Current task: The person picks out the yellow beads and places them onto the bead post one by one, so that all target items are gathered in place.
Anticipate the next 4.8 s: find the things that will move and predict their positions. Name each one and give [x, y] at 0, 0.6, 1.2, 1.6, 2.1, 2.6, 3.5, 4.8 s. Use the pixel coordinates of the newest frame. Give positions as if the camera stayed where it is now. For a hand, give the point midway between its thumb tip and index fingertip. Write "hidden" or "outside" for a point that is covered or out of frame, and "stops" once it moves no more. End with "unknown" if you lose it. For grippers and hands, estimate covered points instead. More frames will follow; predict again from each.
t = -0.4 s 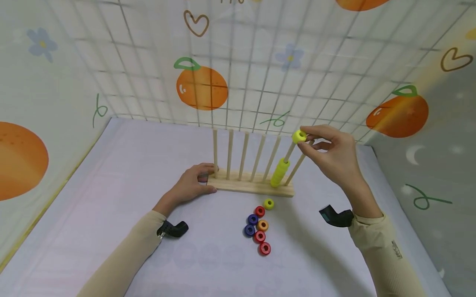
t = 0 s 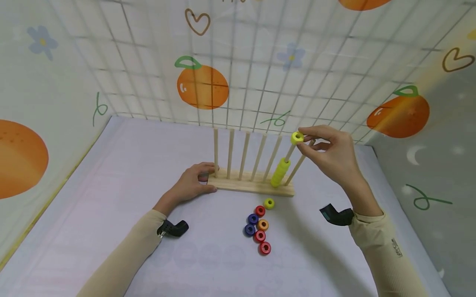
yellow bead: [297, 138] [288, 157] stops
yellow bead: [269, 203] [269, 203] [269, 203] [269, 203] [269, 203] [269, 203] [268, 203] [280, 198]
right hand: [296, 139] [299, 146] [300, 178] [293, 195] [280, 203] [269, 205] [266, 203] [277, 198]

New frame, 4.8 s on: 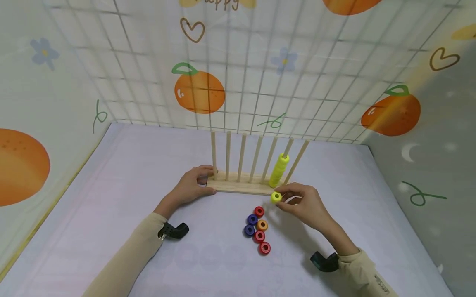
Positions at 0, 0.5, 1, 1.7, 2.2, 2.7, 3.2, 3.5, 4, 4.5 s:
yellow bead: [276, 197] [281, 190] [286, 181] [294, 172] [297, 164] [297, 157] [298, 146] [297, 140] [296, 135] [291, 138]
right hand: [274, 198] [278, 192] [284, 184] [292, 175] [295, 168] [296, 160] [297, 149] [296, 143] [295, 138] [289, 139]

